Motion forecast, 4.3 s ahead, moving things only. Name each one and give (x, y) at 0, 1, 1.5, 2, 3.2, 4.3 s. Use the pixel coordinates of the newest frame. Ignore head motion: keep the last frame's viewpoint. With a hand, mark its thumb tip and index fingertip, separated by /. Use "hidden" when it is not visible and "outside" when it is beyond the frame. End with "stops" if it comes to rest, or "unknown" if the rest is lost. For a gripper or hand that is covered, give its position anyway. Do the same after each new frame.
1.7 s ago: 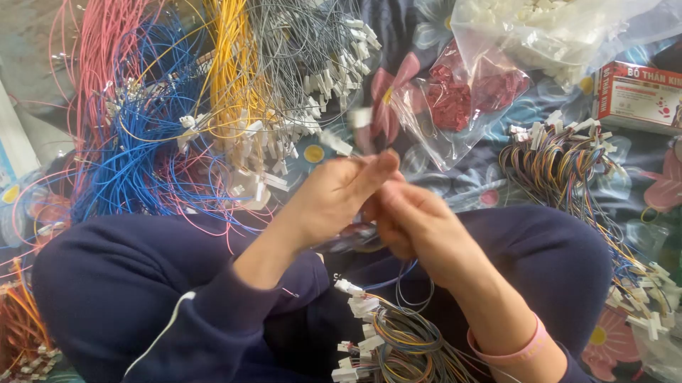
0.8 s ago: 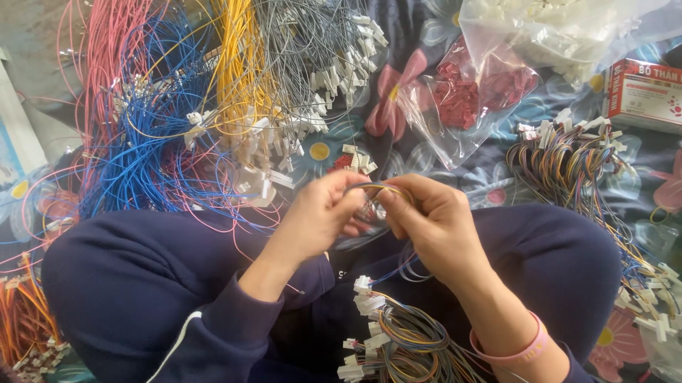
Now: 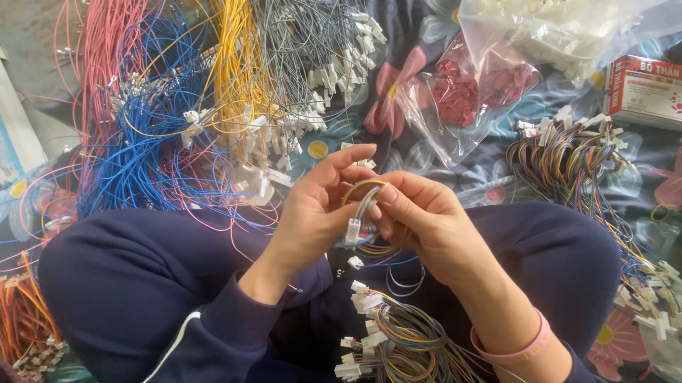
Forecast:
coiled multicolored wire harness: (373, 218) (381, 222) (371, 213) (362, 210) outside (290, 345)
left hand: (373, 204)/(370, 152) (362, 207)/(353, 209) (349, 208)/(348, 215) (341, 187)/(338, 189) outside (181, 121)/(182, 113)
right hand: (382, 191)/(363, 198) (381, 193)/(374, 164) (372, 202)/(383, 162) (363, 222)/(363, 168) unknown

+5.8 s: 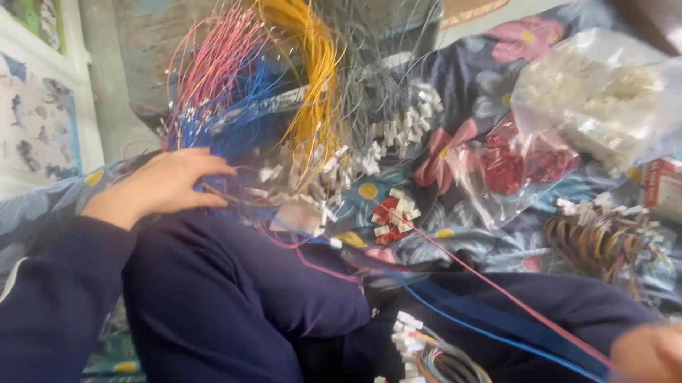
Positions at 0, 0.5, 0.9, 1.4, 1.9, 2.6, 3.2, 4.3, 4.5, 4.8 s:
pink and blue wires with white connector: (522, 324) (472, 289) (445, 268) (406, 248) (341, 273) (358, 275) (387, 319) (415, 297) (412, 279) (406, 291)
yellow wire with white connector: hidden hidden hidden hidden hidden (327, 167) (368, 254) (385, 243) (387, 243) (396, 238)
left hand: (222, 204)/(232, 170) (424, 294)/(440, 270) (381, 255)/(380, 249) (302, 219)/(298, 223) (337, 206)/(322, 208) (338, 190)/(335, 197) (374, 277)/(368, 296) (434, 314)/(428, 231) (397, 275)/(402, 267) (399, 267)/(394, 277)
right hand: outside/(621, 286) (529, 264)/(491, 261) (518, 233)/(493, 248) (469, 244)/(458, 279) (356, 284)/(338, 263) (359, 287)/(383, 307) (376, 304)/(371, 282) (402, 286)/(400, 279) (412, 271)/(407, 268) (436, 269)/(416, 261)

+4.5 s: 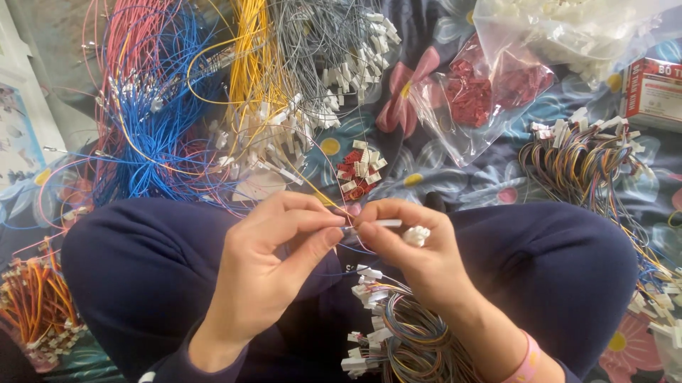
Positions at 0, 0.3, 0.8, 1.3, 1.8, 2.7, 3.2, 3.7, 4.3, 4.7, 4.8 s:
pink and blue wires with white connector: (362, 236) (352, 251) (352, 247) (354, 242) (357, 243) (359, 247) (442, 306) (426, 224) (329, 229) (329, 219) (337, 215)
yellow wire with white connector: (330, 202) (342, 194) (340, 199) (336, 200) (336, 207) (336, 205) (453, 280) (426, 184) (318, 223) (318, 212) (326, 205)
left hand: (339, 235)/(343, 226) (335, 227)/(333, 238) (329, 226)/(316, 247) (348, 230)/(343, 242) (344, 234)/(349, 237) (349, 238)/(356, 244) (350, 266)/(349, 245) (136, 219)/(148, 214) (298, 232)/(299, 212) (245, 191)/(265, 187) (244, 194)/(258, 184)
right hand: (365, 228)/(362, 225) (386, 222)/(369, 216) (374, 238)/(363, 215) (374, 237)/(366, 223) (366, 239)/(357, 231) (369, 240)/(361, 234) (583, 359)/(581, 354) outside (337, 233)/(322, 237) (347, 222)/(334, 235) (351, 218)/(337, 231)

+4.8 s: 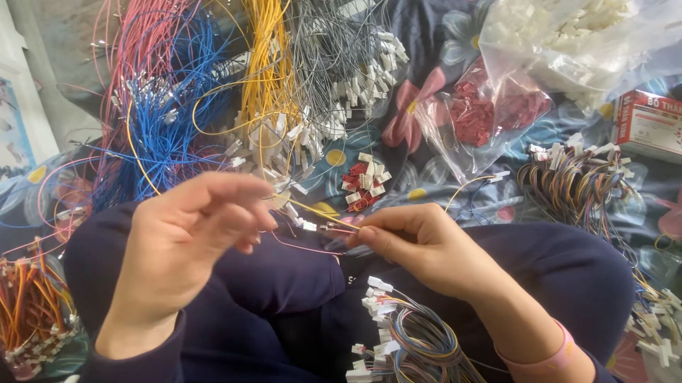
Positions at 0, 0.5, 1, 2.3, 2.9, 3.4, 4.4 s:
pink and blue wires with white connector: (346, 231) (338, 237) (363, 221) (342, 207) (348, 203) (361, 219) (366, 213)
yellow wire with white connector: (336, 220) (335, 228) (394, 285) (348, 217) (348, 200) (358, 213) (366, 211)
small white connector housing: hidden hidden hidden (382, 181) (391, 191) (388, 196) (383, 196)
left hand: (259, 208)/(272, 198) (308, 204)/(312, 201) (344, 177)/(366, 182) (365, 193)/(363, 186) (368, 201)/(362, 194) (369, 204)/(364, 211) (376, 203)/(369, 210)
right hand: (361, 235)/(345, 246) (350, 240)/(339, 257) (368, 193)/(359, 192) (388, 185)/(377, 176) (401, 184)/(392, 176) (397, 184)/(378, 179) (388, 186)/(378, 182)

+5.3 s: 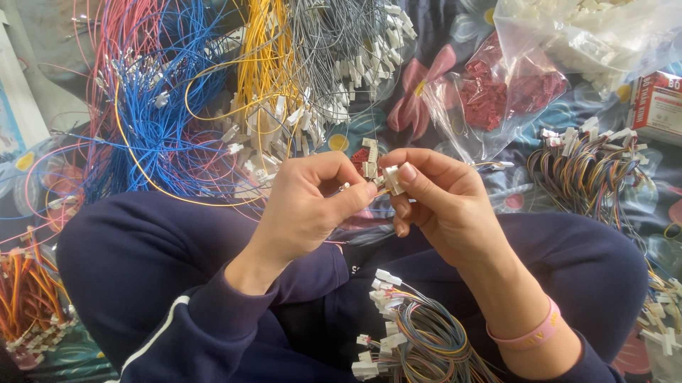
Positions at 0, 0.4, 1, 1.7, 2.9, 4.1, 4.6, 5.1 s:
pink and blue wires with white connector: (371, 197) (368, 198) (373, 200) (377, 193) (372, 179) (435, 160) (431, 161) (427, 165)
yellow wire with white connector: (375, 195) (372, 196) (378, 200) (379, 199) (372, 182) (421, 176) (412, 183) (407, 185)
small white connector housing: (392, 181) (389, 183) (387, 187) (401, 170) (382, 177) (477, 143) (466, 150) (460, 155)
left hand: (377, 189)/(360, 203) (370, 192)/(356, 206) (374, 191)/(359, 205) (373, 179)/(384, 176) (382, 188)/(374, 198) (316, 137)/(308, 140) (346, 132)/(308, 135) (318, 141)/(313, 151)
right hand: (404, 172)/(384, 163) (400, 175)/(381, 166) (392, 176)/(374, 171) (410, 159)/(394, 153) (390, 172)/(376, 163) (477, 134)/(464, 131) (465, 137)/(453, 130) (459, 140)/(450, 130)

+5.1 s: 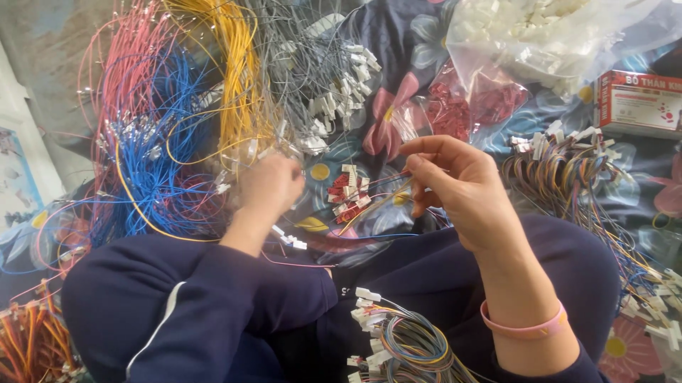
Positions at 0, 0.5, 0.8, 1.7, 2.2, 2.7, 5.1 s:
pink and blue wires with white connector: (386, 186) (376, 208) (382, 229) (505, 197) (552, 190) (550, 169) (481, 295)
yellow wire with white connector: (371, 206) (365, 208) (416, 196) (443, 231) (489, 227) (502, 176) (464, 290)
gray wires with white connector: (288, 144) (332, 213) (335, 247) (424, 300) (448, 298) (325, 229) (379, 263)
left hand: (300, 174)/(297, 183) (384, 357)/(369, 364) (384, 259)/(366, 241) unknown
right hand: (409, 161)/(402, 154) (385, 168)/(376, 156) (371, 241)/(354, 218) (577, 127)/(570, 114) (661, 134)/(660, 125) (656, 131)/(652, 133) (658, 277)/(659, 281)

